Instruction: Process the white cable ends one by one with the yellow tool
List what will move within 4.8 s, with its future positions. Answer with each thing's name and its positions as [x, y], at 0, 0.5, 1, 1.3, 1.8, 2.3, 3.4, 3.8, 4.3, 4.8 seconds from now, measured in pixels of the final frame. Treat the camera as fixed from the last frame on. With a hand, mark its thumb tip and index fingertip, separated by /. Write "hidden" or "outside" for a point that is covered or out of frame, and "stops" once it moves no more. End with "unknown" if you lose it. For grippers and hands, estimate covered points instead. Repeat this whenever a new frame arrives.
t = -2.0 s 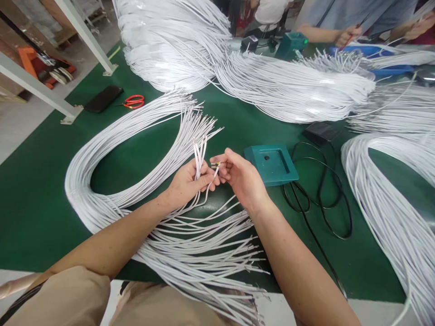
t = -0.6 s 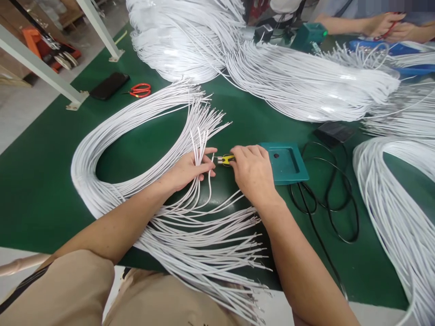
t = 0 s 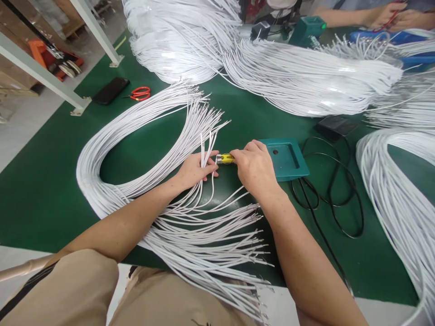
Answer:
white cable: [213, 186] [211, 184] [225, 203] hidden hidden hidden hidden hidden hidden hidden
left hand: [220, 167]/[219, 163] [217, 163]/[215, 157] [212, 156]/[215, 156] [223, 176]/[221, 165] [224, 169]/[212, 168] [219, 164]/[203, 164] [217, 163]/[220, 145] [216, 162]/[218, 151] [218, 166]/[216, 152] [220, 165]/[218, 151]
right hand: [238, 157]/[232, 159] [249, 148]/[251, 134] [206, 193]/[213, 204] [229, 149]/[228, 153] [226, 147]/[227, 153] [220, 151]/[220, 159] [220, 153]/[217, 156] [221, 160]/[220, 166] [240, 157]/[232, 160] [241, 157]/[233, 161]

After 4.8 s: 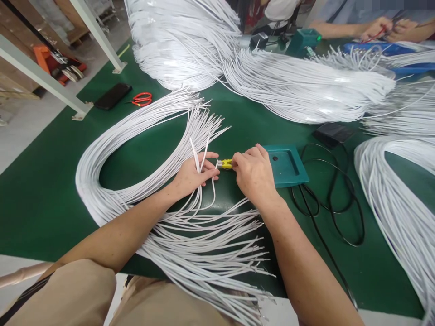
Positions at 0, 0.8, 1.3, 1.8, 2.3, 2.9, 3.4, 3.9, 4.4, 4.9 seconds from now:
white cable: [214, 190] [213, 190] [213, 191] [214, 191] [210, 169] hidden hidden hidden hidden hidden
left hand: [220, 171]/[218, 157] [221, 174]/[216, 161] [219, 173]/[214, 159] [219, 174]/[215, 161] [214, 168]/[213, 162] [225, 187]/[223, 175] [223, 171]/[207, 170] [223, 174]/[211, 171] [219, 171]/[212, 163] [218, 170]/[220, 157]
right hand: [241, 163]/[233, 167] [225, 161]/[221, 167] [240, 163]/[234, 164] [250, 156]/[250, 146] [206, 192]/[205, 196] [227, 157]/[230, 161] [220, 158]/[222, 162] [227, 149]/[221, 161] [226, 155]/[219, 161] [224, 161]/[220, 170]

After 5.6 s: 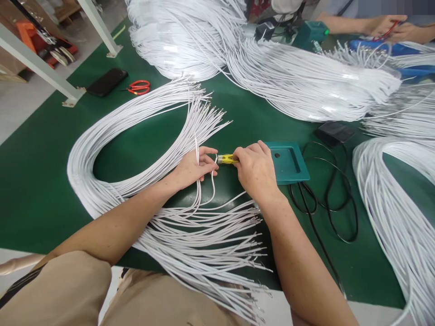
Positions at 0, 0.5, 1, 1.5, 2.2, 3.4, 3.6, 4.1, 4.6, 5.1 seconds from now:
white cable: [213, 186] [215, 187] [213, 167] [226, 193] [233, 193] stops
left hand: [218, 167]/[217, 153] [220, 168]/[218, 155] [216, 162]/[215, 156] [219, 166]/[219, 150] [228, 178]/[227, 151] [226, 168]/[222, 142] [227, 170]/[225, 143] [223, 165]/[226, 149] [222, 164]/[220, 154] [220, 162]/[216, 152]
right hand: [242, 158]/[235, 160] [250, 152]/[253, 141] [205, 186]/[205, 189] [216, 166]/[220, 174] [223, 155]/[223, 159] [230, 155]/[225, 157] [228, 152]/[233, 169] [227, 156]/[222, 160] [224, 160]/[223, 165] [243, 157]/[236, 160]

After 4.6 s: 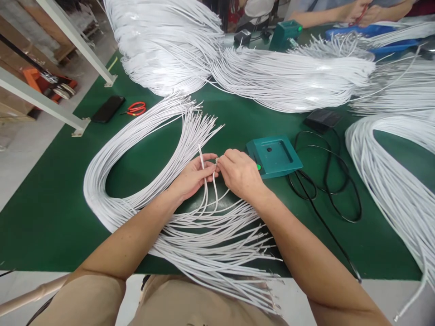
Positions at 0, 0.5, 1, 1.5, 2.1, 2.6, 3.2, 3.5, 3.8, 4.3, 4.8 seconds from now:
white cable: [215, 189] [216, 187] [217, 188] [209, 170] hidden hidden hidden hidden hidden hidden hidden
white cable: [206, 186] [206, 184] [206, 186] [201, 182] [211, 190] [208, 191] [210, 194] [208, 194] [207, 193] [209, 191] [203, 192]
left hand: [218, 165]/[216, 157] [218, 165]/[213, 156] [218, 167]/[214, 158] [213, 163]/[207, 151] [220, 177]/[221, 164] [219, 169]/[206, 167] [222, 172]/[205, 171] [221, 172]/[205, 170] [219, 170]/[209, 165] [216, 168]/[217, 155] [217, 166]/[211, 158]
right hand: [220, 162]/[221, 167] [238, 157]/[233, 160] [248, 148]/[250, 136] [207, 194]/[208, 198] [221, 165]/[220, 173] [212, 162]/[214, 163] [219, 148]/[218, 166] [219, 154]/[221, 167] [220, 157]/[217, 164] [221, 160]/[219, 167] [236, 157]/[231, 155]

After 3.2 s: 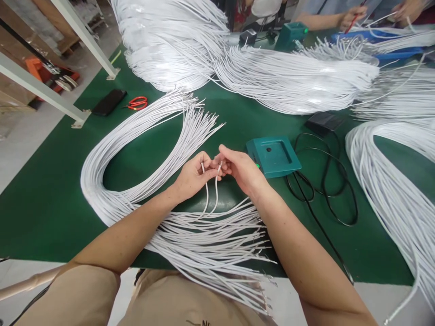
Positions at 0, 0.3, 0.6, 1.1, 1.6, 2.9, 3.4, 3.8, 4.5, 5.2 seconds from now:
white cable: [217, 190] [215, 189] [214, 188] [213, 186] [212, 186] [212, 187] [213, 187] [214, 187] [228, 206] hidden
left hand: [221, 170]/[204, 167] [220, 170]/[203, 167] [217, 167]/[208, 161] [215, 165]/[216, 153] [215, 164]/[211, 155] [216, 165]/[213, 155] [215, 165]/[214, 155] [216, 166]/[214, 156] [213, 166]/[215, 159] [220, 178]/[217, 151]
right hand: [219, 145]/[217, 163] [219, 151]/[219, 164] [219, 154]/[216, 161] [220, 157]/[218, 164] [235, 156]/[231, 154] [235, 157]/[229, 155] [234, 157]/[227, 157] [238, 152]/[236, 142] [207, 203]/[213, 209] [213, 160]/[216, 166]

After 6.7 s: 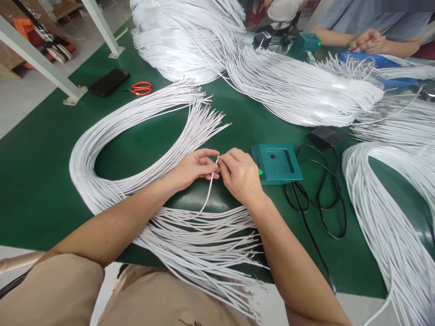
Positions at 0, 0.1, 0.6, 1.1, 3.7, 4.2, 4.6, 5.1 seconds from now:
white cable: [210, 187] [210, 186] [208, 186] [206, 185] [220, 191] stops
right hand: [223, 161]/[220, 165] [230, 158]/[227, 156] [239, 158]/[233, 162] [251, 151]/[255, 139] [300, 175]/[291, 170] stops

